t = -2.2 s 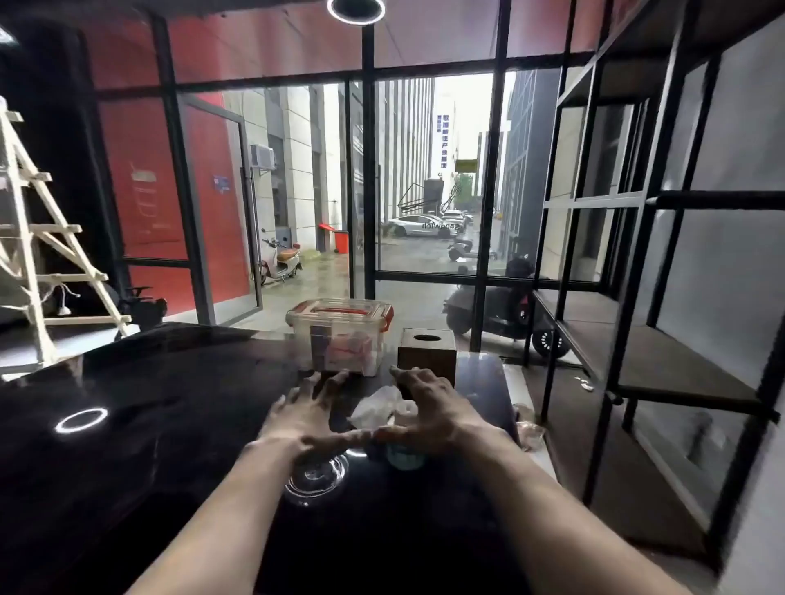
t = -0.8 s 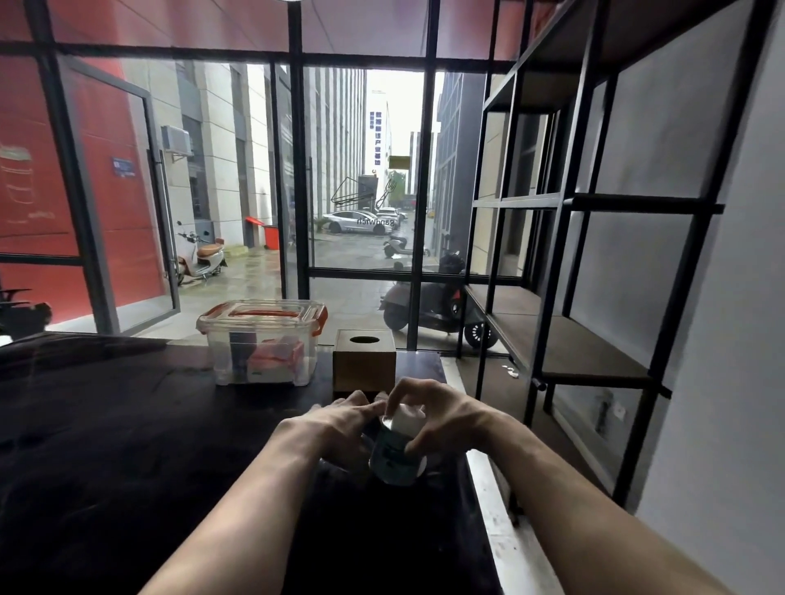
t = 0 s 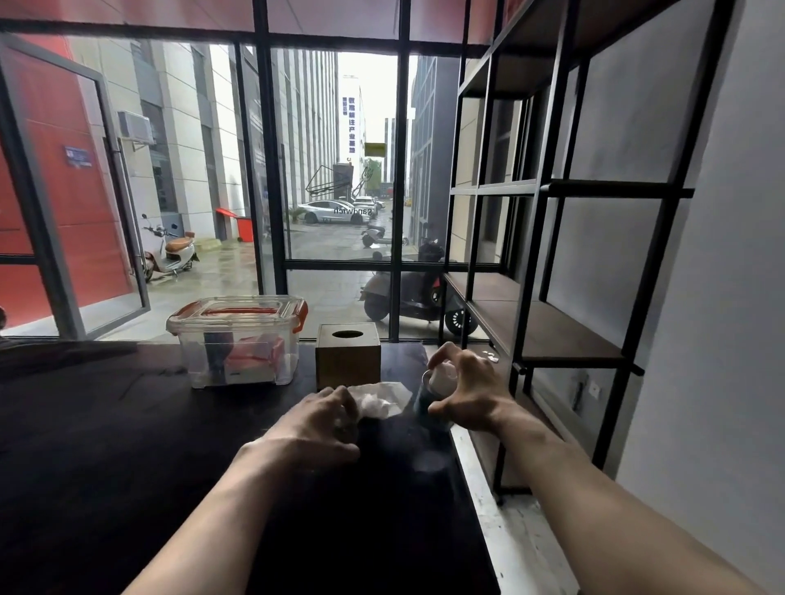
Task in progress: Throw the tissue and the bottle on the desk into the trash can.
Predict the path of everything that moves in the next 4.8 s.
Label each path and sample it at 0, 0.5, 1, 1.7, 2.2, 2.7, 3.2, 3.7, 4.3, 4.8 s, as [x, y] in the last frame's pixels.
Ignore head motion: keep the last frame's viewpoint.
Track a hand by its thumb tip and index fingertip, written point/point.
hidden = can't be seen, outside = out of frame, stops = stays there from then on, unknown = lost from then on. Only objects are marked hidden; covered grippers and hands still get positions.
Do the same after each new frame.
crumpled white tissue: [378, 400] [408, 352] [783, 358] [601, 394] [503, 479] outside outside hidden hidden hidden
small teal bottle with white cap: [437, 390] [477, 390] [584, 396] [540, 426] [514, 512] outside outside hidden hidden hidden
clear plastic cup: [345, 428] [364, 397] [516, 396] [504, 448] [482, 540] outside outside hidden hidden hidden
left hand: [356, 452]/[358, 418] [381, 415]/[375, 369] [520, 414]/[503, 375] [511, 459]/[494, 433] [491, 543]/[467, 526] outside outside outside [532, 553]/[493, 524] [609, 560]/[564, 503]
right hand: [431, 410]/[431, 367] [467, 408]/[477, 360] [573, 411]/[572, 369] [534, 441]/[528, 406] [514, 524]/[507, 495] outside outside outside [541, 559]/[524, 524] [627, 549]/[605, 500]

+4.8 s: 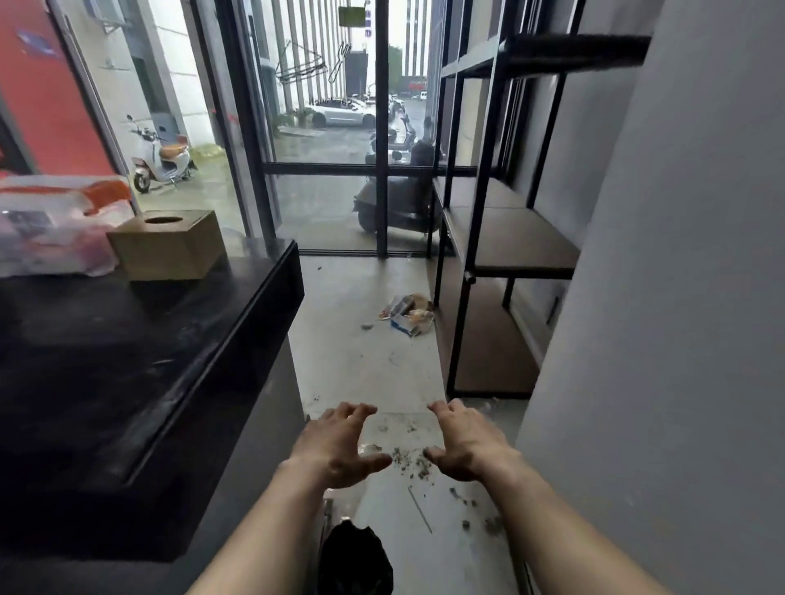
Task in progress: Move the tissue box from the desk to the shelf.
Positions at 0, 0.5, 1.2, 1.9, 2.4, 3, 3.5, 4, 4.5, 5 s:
wooden tissue box: [168, 244] [168, 244] [168, 244] [168, 244] [172, 245] [189, 246] [323, 241] [454, 252] [437, 217] [410, 183]
left hand: [390, 457]/[376, 403] [410, 425]/[390, 363] [192, 287]/[177, 255] [78, 203]/[89, 210] [123, 208]/[127, 223] [142, 221]/[153, 226] [288, 218]/[292, 222] [431, 227]/[425, 228] [418, 199]/[415, 202] [396, 168]/[393, 171]
right hand: [424, 448]/[430, 402] [466, 420]/[467, 366] [332, 315]/[340, 284] [177, 223]/[216, 222] [174, 218]/[213, 229] [193, 221]/[212, 231] [335, 219]/[352, 227] [482, 231]/[486, 238] [455, 197]/[460, 204] [422, 164]/[426, 173]

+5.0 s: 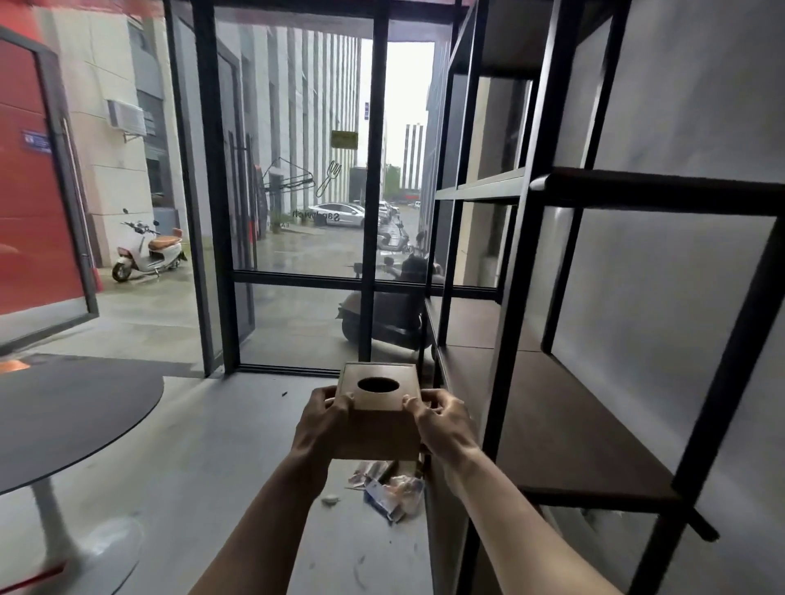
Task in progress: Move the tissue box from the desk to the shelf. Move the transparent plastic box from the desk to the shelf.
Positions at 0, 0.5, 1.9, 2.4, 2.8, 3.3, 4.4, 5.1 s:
wooden tissue box: [378, 411] [372, 327] [487, 318] [519, 366] [509, 397] [503, 412] stops
left hand: [348, 390]/[344, 387] [356, 314]/[351, 317] [477, 306]/[479, 306] [510, 352]/[515, 352] [500, 377]/[508, 383] [494, 394]/[502, 397] [475, 367]/[494, 365] [409, 361]/[438, 362]
right hand: [401, 393]/[410, 393] [387, 314]/[389, 321] [499, 316]/[502, 322] [528, 364]/[530, 368] [515, 397]/[518, 402] [503, 411]/[509, 415] [480, 375]/[498, 378] [404, 377]/[418, 384]

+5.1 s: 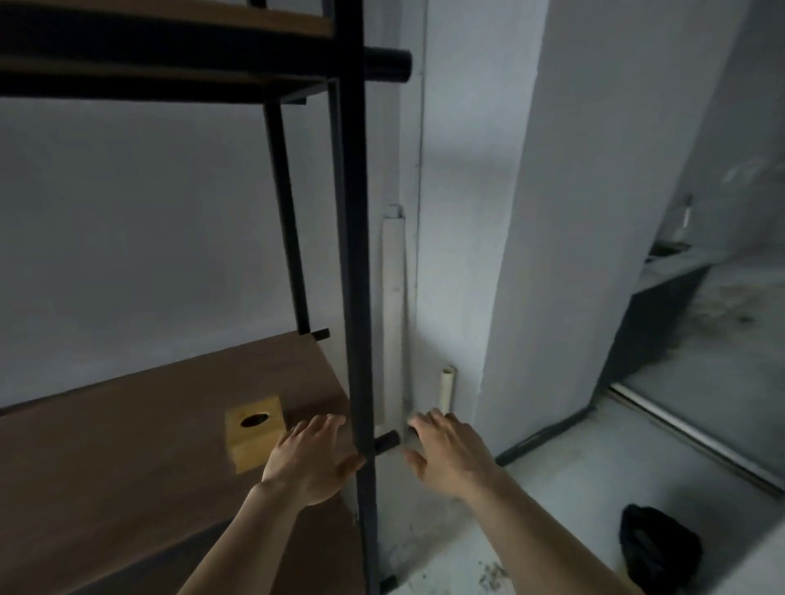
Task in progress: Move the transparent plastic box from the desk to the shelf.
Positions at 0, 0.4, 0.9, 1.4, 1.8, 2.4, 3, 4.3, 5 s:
transparent plastic box with orange handle: hidden outside outside outside outside outside outside outside [14, 583]
left hand: [366, 450]/[345, 407] [557, 536]/[537, 470] outside unknown
right hand: [404, 449]/[411, 422] [631, 560]/[651, 528] outside unknown

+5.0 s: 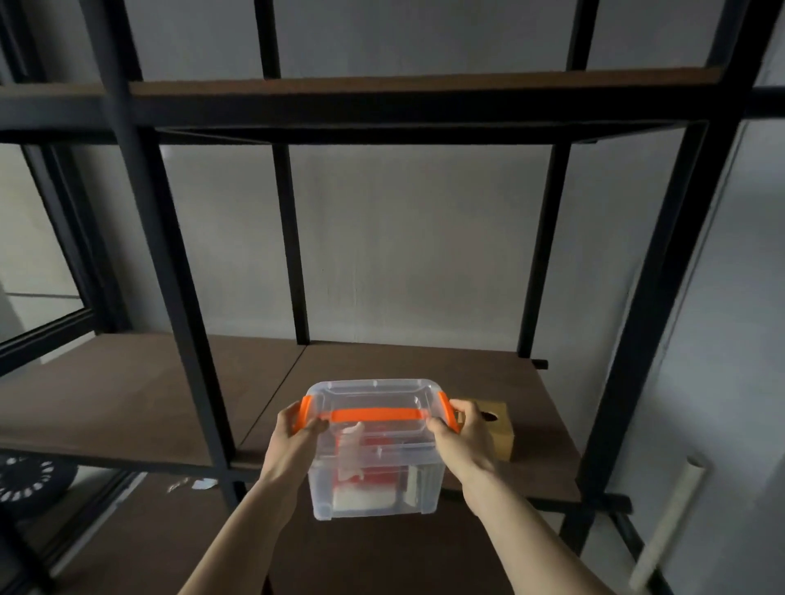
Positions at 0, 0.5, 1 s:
transparent plastic box with orange handle: [375, 447] [377, 402] [374, 411]
left hand: [328, 419]/[307, 404] [342, 382]/[328, 370] [338, 409]/[337, 394]
right hand: [427, 410]/[443, 403] [411, 379]/[429, 375] [400, 398]/[417, 392]

